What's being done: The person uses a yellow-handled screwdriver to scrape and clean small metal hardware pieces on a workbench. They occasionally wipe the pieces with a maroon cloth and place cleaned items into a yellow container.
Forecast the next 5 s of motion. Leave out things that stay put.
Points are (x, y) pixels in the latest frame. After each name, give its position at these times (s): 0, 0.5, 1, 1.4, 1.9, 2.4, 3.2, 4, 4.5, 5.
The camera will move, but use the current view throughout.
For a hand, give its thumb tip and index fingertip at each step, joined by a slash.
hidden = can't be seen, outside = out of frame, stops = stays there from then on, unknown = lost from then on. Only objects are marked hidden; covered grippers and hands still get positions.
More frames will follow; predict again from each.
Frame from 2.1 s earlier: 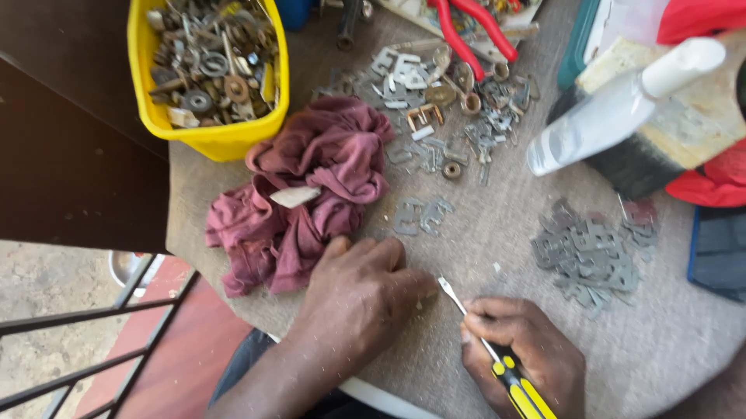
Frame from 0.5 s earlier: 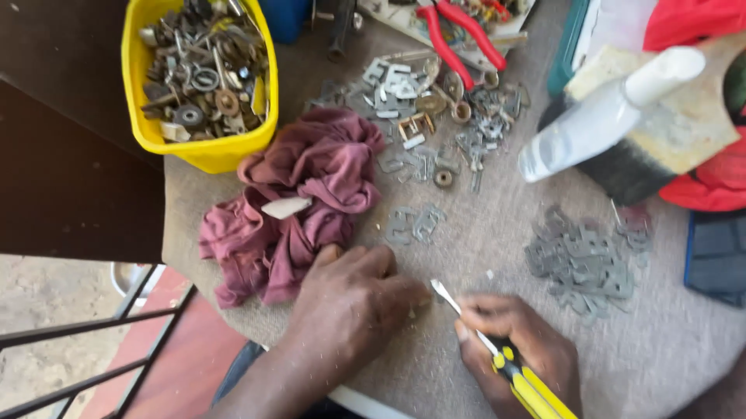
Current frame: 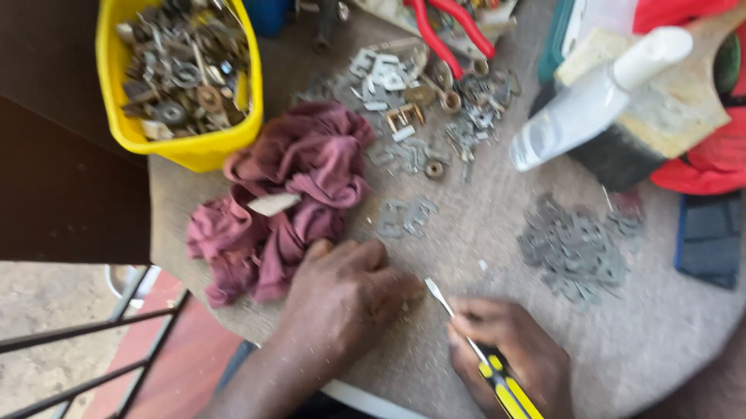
yellow-handled screwdriver: (490, 365) (495, 386) (510, 386) (511, 390) (502, 400) (498, 383) (500, 384) (485, 383) (473, 379) (473, 379)
left hand: (407, 295)/(415, 291) (408, 301)/(418, 290) (408, 302)/(417, 296) (413, 299)/(418, 296) (412, 302)/(413, 296) (409, 295)/(417, 292) (407, 296)/(416, 292) (423, 304)/(416, 302) stops
right hand: (451, 333)/(455, 332) (456, 344)/(455, 342) (461, 343)/(464, 340) (467, 347)/(467, 343) (465, 349)/(455, 345) (456, 343)/(459, 346) (461, 349)/(464, 348) (456, 336)/(459, 348) (450, 324)/(446, 330) (446, 326)/(445, 332)

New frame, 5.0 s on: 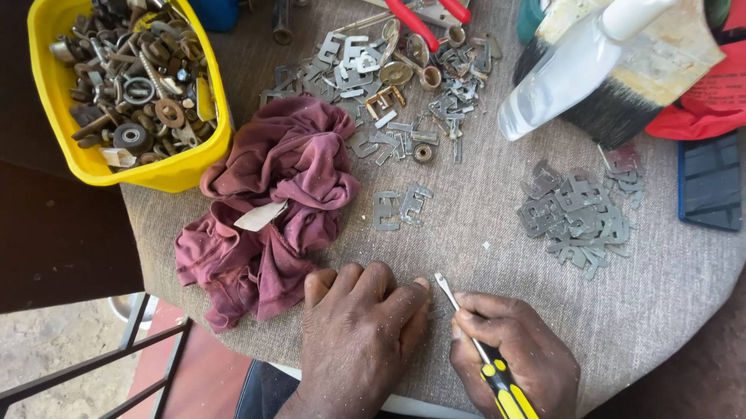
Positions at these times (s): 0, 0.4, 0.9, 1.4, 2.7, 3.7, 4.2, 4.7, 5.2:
yellow-handled screwdriver: (492, 365) (495, 368) (488, 371) (487, 355) (507, 377) (586, 399) (567, 381) (525, 385) (531, 374)
tarnished E-shaped metal plate: hidden hidden hidden (434, 304) (430, 305) (440, 299) (449, 304) (448, 294) (453, 299)
left hand: (430, 291)/(417, 296) (431, 292)/(418, 298) (430, 292)/(418, 295) (428, 295)/(420, 296) (413, 294)/(422, 290) (417, 308)/(440, 296) (433, 300)/(418, 300) (443, 297)/(434, 304) (448, 297)/(433, 310)
right hand: (457, 314)/(457, 322) (462, 316)/(459, 318) (454, 321)/(453, 323) (460, 320)/(460, 317) (466, 339)/(462, 342) (527, 354)/(529, 348) (511, 340)/(517, 326) (481, 337)/(486, 339) (485, 324)/(484, 322)

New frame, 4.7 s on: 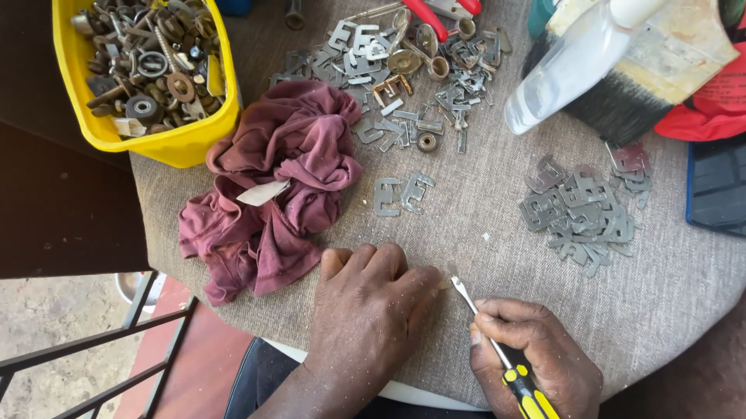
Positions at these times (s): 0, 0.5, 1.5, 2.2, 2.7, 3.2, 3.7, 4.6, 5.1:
yellow-handled screwdriver: (513, 371) (520, 360) (539, 359) (571, 365) (532, 330) (575, 328) (580, 330) (550, 319) (530, 372)
tarnished E-shaped metal plate: (443, 283) (448, 288) (446, 292) (448, 288) (437, 286) (423, 284) (423, 284) (410, 264) (422, 267)
gray E-shaped metal plate: (416, 192) (416, 192) (416, 192) (416, 192) (416, 192) (416, 192) (425, 189) (466, 201) (466, 201)
left hand: (437, 282)/(427, 289) (442, 283)/(426, 295) (424, 287)/(433, 288) (410, 290)/(435, 280) (438, 299)/(415, 290) (414, 222)/(407, 206) (411, 201)/(419, 183) (402, 252)/(393, 248) (414, 267)/(406, 273)
right hand: (472, 323)/(476, 325) (477, 310)/(476, 308) (487, 348)/(483, 335) (510, 349)/(504, 332) (489, 293)/(504, 284) (522, 278)/(542, 283) (524, 282)/(546, 285) (508, 288)/(495, 249) (478, 334)/(472, 317)

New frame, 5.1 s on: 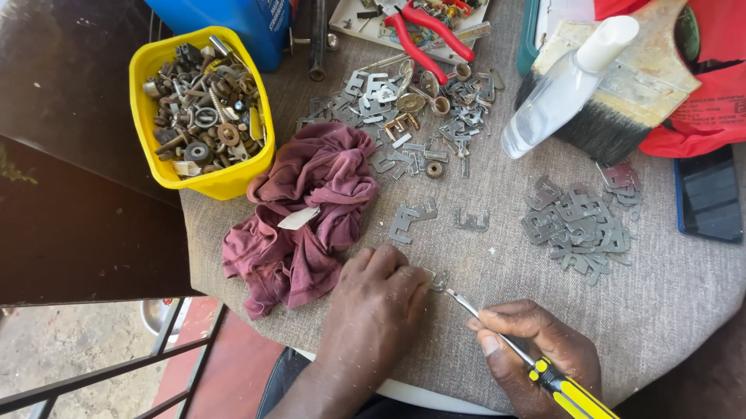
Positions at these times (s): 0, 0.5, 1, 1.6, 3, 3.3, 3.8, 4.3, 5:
yellow-handled screwdriver: (537, 369) (540, 359) (525, 359) (528, 350) (530, 336) (523, 333) (569, 320) (554, 326) (552, 323)
tarnished E-shaped metal plate: (436, 282) (449, 281) (455, 282) (449, 283) hidden hidden (455, 284) (460, 280) (461, 280)
left hand: (429, 279)/(422, 285) (441, 291)/(432, 295) (445, 308)/(438, 304) (450, 302)/(433, 305) (452, 298)/(436, 306) (454, 297)/(437, 306) (453, 292)/(442, 291) (458, 293)/(446, 294) (457, 292)/(449, 293)
right hand: (488, 336)/(482, 322) (491, 328)/(493, 319) (483, 327)/(488, 323) (487, 321)/(490, 319) (485, 312)/(486, 308) (484, 310)/(484, 305) (517, 298)/(520, 289) (499, 301)/(499, 294) (501, 300)/(500, 292)

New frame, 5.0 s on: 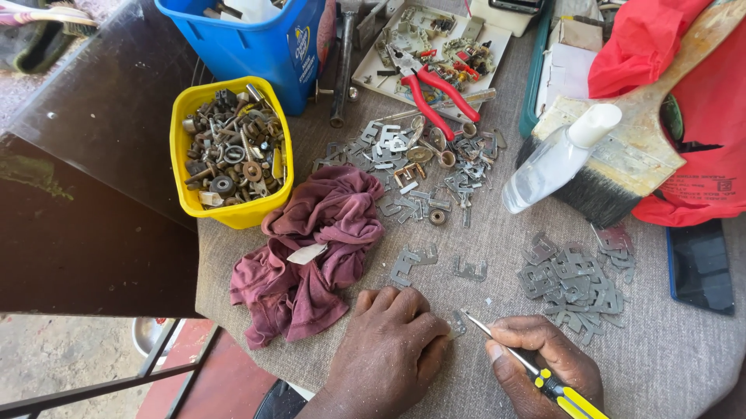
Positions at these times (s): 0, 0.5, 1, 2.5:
yellow-handled screwdriver: (541, 376) (542, 376) (515, 406) (516, 408)
right hand: (492, 348)/(492, 341) (496, 346)/(493, 331) (476, 358)/(474, 359) (484, 371)/(483, 371)

